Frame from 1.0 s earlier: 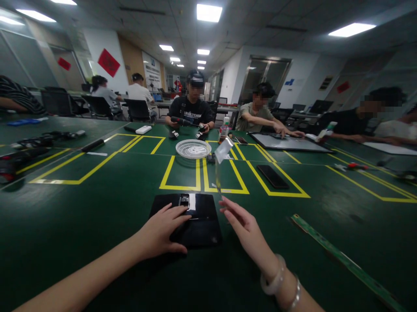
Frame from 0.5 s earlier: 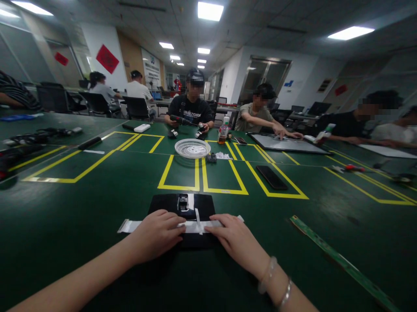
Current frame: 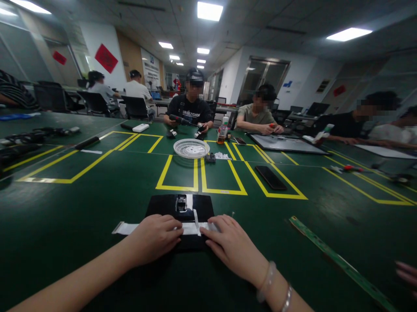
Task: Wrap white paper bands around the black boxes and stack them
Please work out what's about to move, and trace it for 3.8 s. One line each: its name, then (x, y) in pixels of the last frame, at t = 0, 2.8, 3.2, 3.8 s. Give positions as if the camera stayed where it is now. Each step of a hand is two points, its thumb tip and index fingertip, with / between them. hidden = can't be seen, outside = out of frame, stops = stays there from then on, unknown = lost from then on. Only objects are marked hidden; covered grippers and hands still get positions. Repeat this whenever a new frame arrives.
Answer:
flat black box-shaped base: (180, 222) hidden (48, 193) (48, 193)
white flat band: (179, 228) hidden (92, 181) (175, 239)
right hand: (209, 241)/(200, 230) (216, 234)/(210, 232) (216, 235)/(205, 226) (201, 263)/(195, 231)

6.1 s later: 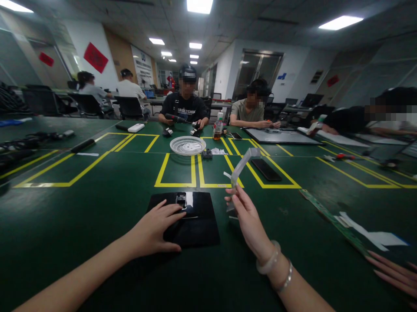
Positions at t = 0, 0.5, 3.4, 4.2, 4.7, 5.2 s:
flat black box-shaped base: (184, 219) (42, 200) (42, 200) (42, 200) (51, 196) (58, 194)
white flat band: (237, 172) (176, 223) (79, 189) (179, 206) (231, 186) (240, 189)
left hand: (178, 250)/(187, 213) (179, 243)/(187, 242) (91, 188)/(82, 186) (157, 204)/(163, 191) unknown
right hand: (233, 195)/(232, 182) (214, 225)/(199, 222) (211, 226)/(204, 224) (209, 226)/(201, 208) (237, 192)/(233, 188) (242, 193)/(236, 193)

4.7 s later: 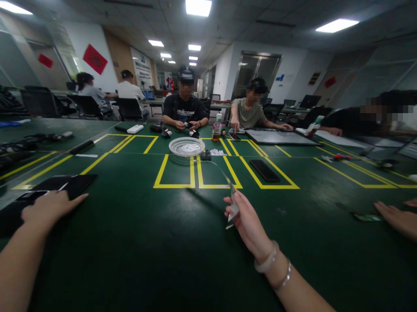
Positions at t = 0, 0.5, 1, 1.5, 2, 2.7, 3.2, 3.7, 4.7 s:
flat black box-shaped base: (49, 198) (56, 195) (172, 213) (179, 217) (177, 216) (177, 217) (154, 192) (79, 187) (36, 201)
white flat band: (229, 186) (238, 190) (238, 188) (232, 164) (178, 223) (177, 222) (151, 200) (89, 187) hidden
right hand: (235, 193)/(231, 189) (240, 194)/(234, 194) (240, 192)/(236, 188) (226, 199)/(225, 186) (211, 226)/(198, 222) (210, 224)/(200, 210) (212, 223)/(201, 212) (210, 225)/(201, 221) (209, 228)/(201, 225)

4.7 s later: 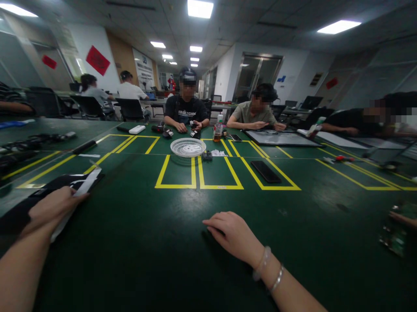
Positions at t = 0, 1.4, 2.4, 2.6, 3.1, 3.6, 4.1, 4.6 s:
flat black box-shaped base: (43, 199) (51, 199) (163, 202) (181, 221) (177, 220) stops
white flat band: hidden (186, 189) (234, 191) (235, 190) (176, 199) (174, 225) stops
right hand: (211, 229)/(203, 225) (219, 207)/(213, 196) (238, 193)/(232, 186) (238, 194)/(237, 183) (212, 223)/(200, 213) (207, 232)/(197, 226) (206, 237)/(197, 227) (207, 230)/(199, 219)

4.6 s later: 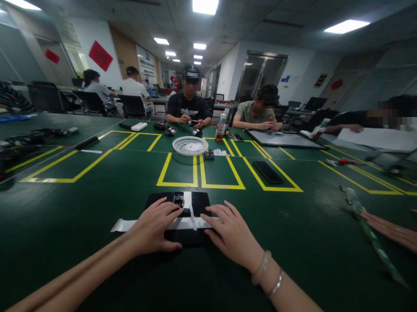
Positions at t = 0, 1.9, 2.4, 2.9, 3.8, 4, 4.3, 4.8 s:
flat black box-shaped base: (179, 218) (55, 196) (55, 196) (55, 196) (57, 192) (86, 187) (118, 181) (182, 215)
white flat band: (175, 224) (75, 191) (126, 185) (174, 234) (166, 231) (167, 228) (199, 187) (256, 178)
left hand: (179, 244)/(185, 210) (89, 191)/(80, 200) (126, 184)/(131, 181) (174, 232)/(182, 229) (92, 193)/(87, 201) unknown
right hand: (209, 229)/(201, 218) (211, 231)/(216, 237) (214, 228)/(204, 215) (205, 240)/(196, 227) (206, 240)/(195, 229) (208, 236)/(196, 224) (231, 202)/(227, 190) (255, 191)/(253, 187)

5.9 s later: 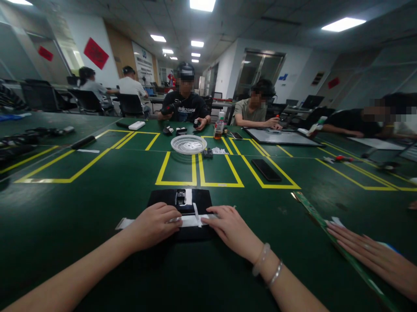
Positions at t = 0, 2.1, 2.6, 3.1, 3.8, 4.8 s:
flat black box-shaped base: (180, 214) (54, 189) (49, 195) stops
white flat band: (179, 222) (70, 187) (73, 185) (109, 199) (172, 223) (237, 193)
left hand: (176, 225)/(183, 224) (90, 192)/(56, 208) (87, 191)/(59, 208) unknown
right hand: (213, 224)/(202, 220) (213, 223)/(221, 231) (213, 224)/(220, 232) (214, 223)/(215, 228) (208, 232)/(198, 219) (240, 190)/(237, 187)

